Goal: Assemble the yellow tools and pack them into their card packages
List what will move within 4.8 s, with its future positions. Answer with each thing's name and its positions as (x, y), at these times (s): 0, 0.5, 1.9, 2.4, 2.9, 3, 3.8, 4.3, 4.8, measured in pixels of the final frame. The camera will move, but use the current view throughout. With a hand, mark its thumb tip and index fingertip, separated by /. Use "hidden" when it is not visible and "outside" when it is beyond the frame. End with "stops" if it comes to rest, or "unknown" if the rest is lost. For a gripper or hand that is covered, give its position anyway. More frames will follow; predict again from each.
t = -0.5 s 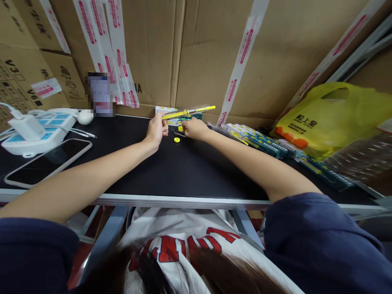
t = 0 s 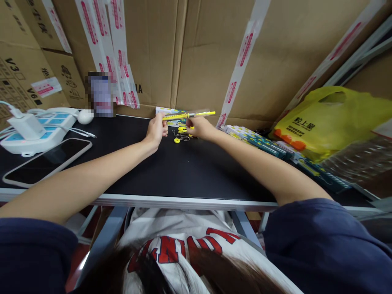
yellow and clear tube tool: (187, 115) (190, 128) (192, 129) (195, 131) (197, 131) (197, 130) (200, 133) (195, 124) (193, 129)
yellow plastic sleeve: hidden (196, 135) (196, 135) (196, 135) (196, 135) (196, 135) (194, 134) (193, 134) (218, 130)
left hand: (164, 112)/(163, 123) (169, 120)/(167, 129) (171, 121)/(169, 130) (173, 123)/(171, 131) (179, 124)/(177, 131) (181, 124)/(178, 129) (187, 137)/(183, 139) (184, 130)/(180, 134) (183, 133)/(180, 135)
right hand: (190, 129)/(188, 129) (213, 141)/(221, 137) (215, 139)/(225, 134) (214, 141)/(220, 136) (218, 136)/(219, 133) (219, 134)/(219, 132) (218, 133)/(220, 128) (197, 138)/(196, 132) (213, 132)/(216, 130)

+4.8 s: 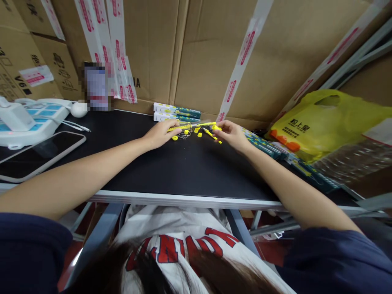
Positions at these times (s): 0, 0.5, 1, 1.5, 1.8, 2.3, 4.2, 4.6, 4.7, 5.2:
yellow and clear tube tool: (192, 127) (196, 129) (194, 132) (194, 133) (195, 135) (194, 132) (191, 128) (188, 127) stops
yellow plastic sleeve: (216, 128) (220, 128) (216, 132) (214, 134) (216, 136) (213, 132) (213, 128) (210, 129) (208, 128) (206, 129)
left hand: (181, 130)/(178, 132) (181, 133)/(177, 135) (182, 135)/(178, 137) (183, 137)/(181, 135) (184, 138)/(182, 135) (184, 136)/(181, 136) (184, 126)/(176, 127) (181, 122)/(174, 120) stops
right hand: (211, 130)/(214, 128) (215, 132)/(215, 127) (211, 136)/(212, 130) (216, 130)/(213, 130) (217, 126)/(213, 132) (216, 129)/(217, 130) (210, 134)/(219, 127) (216, 131)/(217, 126) (226, 121)/(219, 124) (204, 139)/(200, 137)

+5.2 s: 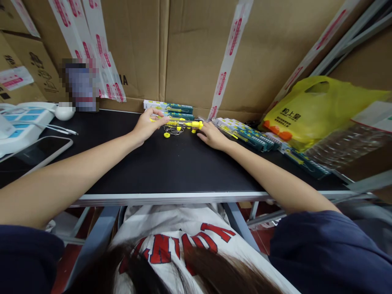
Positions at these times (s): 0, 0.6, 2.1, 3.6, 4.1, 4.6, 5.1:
small yellow end cap: (194, 131) (207, 123) (203, 127) (204, 128) stops
right hand: (197, 135)/(194, 133) (206, 125)/(208, 123) (201, 131)/(205, 126) (203, 123)/(205, 131) (200, 128)/(205, 131) (200, 128)/(206, 130) (203, 122)/(206, 136)

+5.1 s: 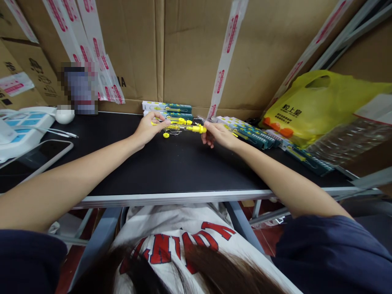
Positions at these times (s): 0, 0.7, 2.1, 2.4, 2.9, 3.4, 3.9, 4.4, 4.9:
right hand: (202, 121)/(205, 135) (200, 129)/(202, 129) (197, 135)/(204, 127) (196, 134)/(204, 128) (197, 134)/(204, 128) (197, 135)/(204, 128) (198, 133)/(204, 128) (196, 136)/(203, 129) (198, 133)/(204, 128)

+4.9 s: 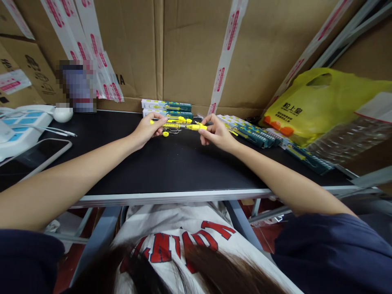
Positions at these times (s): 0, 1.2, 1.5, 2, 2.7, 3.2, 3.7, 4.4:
left hand: (168, 119)/(162, 120) (166, 116)/(163, 116) (168, 114)/(161, 117) (168, 115)/(161, 115) (165, 111)/(161, 114) stops

